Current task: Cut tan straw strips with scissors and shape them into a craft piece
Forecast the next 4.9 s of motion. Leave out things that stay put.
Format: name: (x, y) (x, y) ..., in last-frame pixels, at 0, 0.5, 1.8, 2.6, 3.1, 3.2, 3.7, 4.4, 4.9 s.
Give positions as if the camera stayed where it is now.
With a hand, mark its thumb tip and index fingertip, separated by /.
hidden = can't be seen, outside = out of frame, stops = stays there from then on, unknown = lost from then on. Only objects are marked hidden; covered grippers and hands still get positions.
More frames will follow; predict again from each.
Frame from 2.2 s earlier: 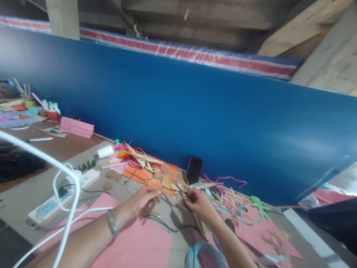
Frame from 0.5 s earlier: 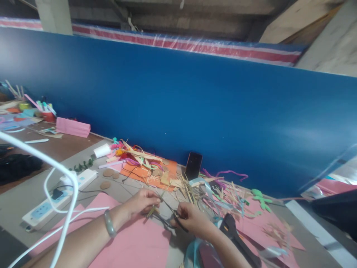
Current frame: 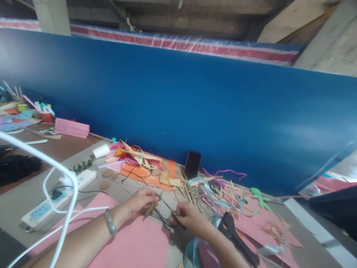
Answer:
black-handled scissors: (173, 213) (174, 213) (175, 204) (182, 196) (177, 201) (177, 201) (183, 197) (176, 202) (180, 204)
wide olive-tan straw piece: (149, 211) (152, 210) (165, 214) (167, 208) (166, 206) (165, 209) (167, 209) (163, 214) (157, 199)
left hand: (161, 197)/(158, 202) (165, 197)/(160, 204) (168, 202)/(165, 203) (166, 208)/(166, 210) (168, 210)/(165, 211) (170, 215)/(165, 212) (165, 207)/(163, 211) (169, 214)/(164, 216) (163, 194)/(159, 201)
right hand: (170, 218)/(181, 220) (170, 216)/(182, 218) (164, 213)/(176, 209) (170, 207)/(179, 204) (165, 213)/(175, 207) (165, 214)/(175, 208) (171, 209)/(179, 205) (167, 214)/(177, 210) (171, 211)/(181, 206)

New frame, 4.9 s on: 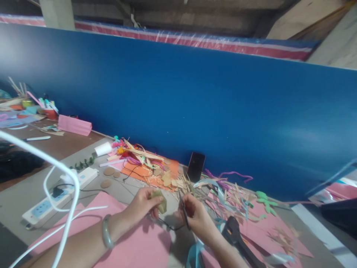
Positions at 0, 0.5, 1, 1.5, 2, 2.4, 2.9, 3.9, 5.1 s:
black-handled scissors: (183, 207) (175, 213) (177, 210) (178, 210) (178, 210) (177, 211) (177, 211) (177, 210) (182, 208)
wide olive-tan straw piece: (160, 201) (155, 192) (157, 194) (157, 194) (157, 195) (159, 199) (160, 200) (161, 208) (166, 199)
left hand: (165, 196)/(161, 203) (160, 188)/(156, 192) (161, 188)/(157, 193) (160, 191)/(158, 195) (159, 191)/(158, 195) (162, 194)/(161, 200) (163, 195)/(161, 200) (168, 202)/(164, 209) unknown
right hand: (173, 214)/(183, 209) (175, 225)/(179, 211) (177, 222)/(187, 215) (177, 220)/(188, 216) (179, 217)/(189, 217) (177, 219)/(188, 218) (179, 219)/(189, 218) (181, 218)/(188, 217) (190, 212)/(188, 207)

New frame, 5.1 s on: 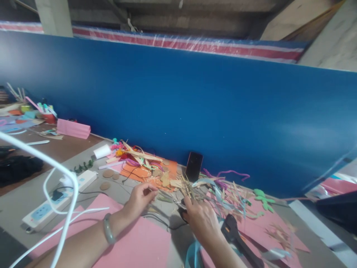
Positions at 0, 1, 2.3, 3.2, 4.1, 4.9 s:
black-handled scissors: (181, 207) (183, 206) (183, 202) (188, 200) stops
thin tan straw strip: hidden (153, 189) (159, 197) (168, 210) (167, 211) (166, 212)
right hand: (189, 211)/(187, 206) (191, 211)/(191, 207) (181, 204)/(180, 202) (173, 209)/(171, 211) (173, 207)/(174, 213) (171, 214)/(169, 220)

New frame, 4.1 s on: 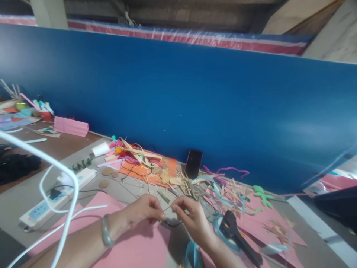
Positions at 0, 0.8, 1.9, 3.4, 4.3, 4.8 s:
thin tan straw strip: (167, 208) (165, 209) (166, 216) (168, 214) (166, 213) (165, 212)
left hand: (166, 217)/(159, 215) (167, 208)/(166, 212) (166, 217)/(164, 221) (169, 214)/(164, 219) (167, 211)/(165, 215) (167, 207)/(163, 210)
right hand: (173, 205)/(174, 211) (170, 212)/(168, 217) (166, 212)/(169, 219) (167, 208)/(171, 216) (168, 210)/(170, 218) (165, 213)/(168, 215)

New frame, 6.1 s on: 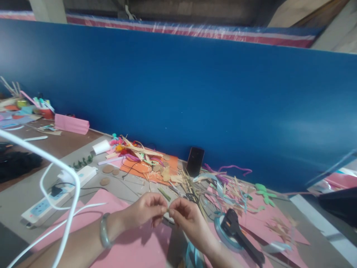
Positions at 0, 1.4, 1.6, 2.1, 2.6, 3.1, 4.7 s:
left hand: (169, 207)/(165, 212) (168, 206)/(165, 208) (169, 207)/(165, 208) (167, 203)/(164, 209) (167, 204)/(165, 210) (166, 200)/(167, 203) unknown

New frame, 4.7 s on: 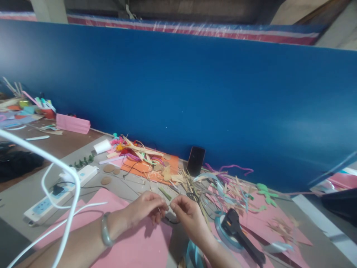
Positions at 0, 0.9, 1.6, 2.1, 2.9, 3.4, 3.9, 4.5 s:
right hand: (171, 202)/(173, 209) (174, 197)/(176, 204) (169, 204)/(171, 211) (174, 198)/(173, 209) (169, 204)/(173, 214) (177, 202)/(178, 205) (171, 205)/(171, 211) (178, 196)/(179, 205)

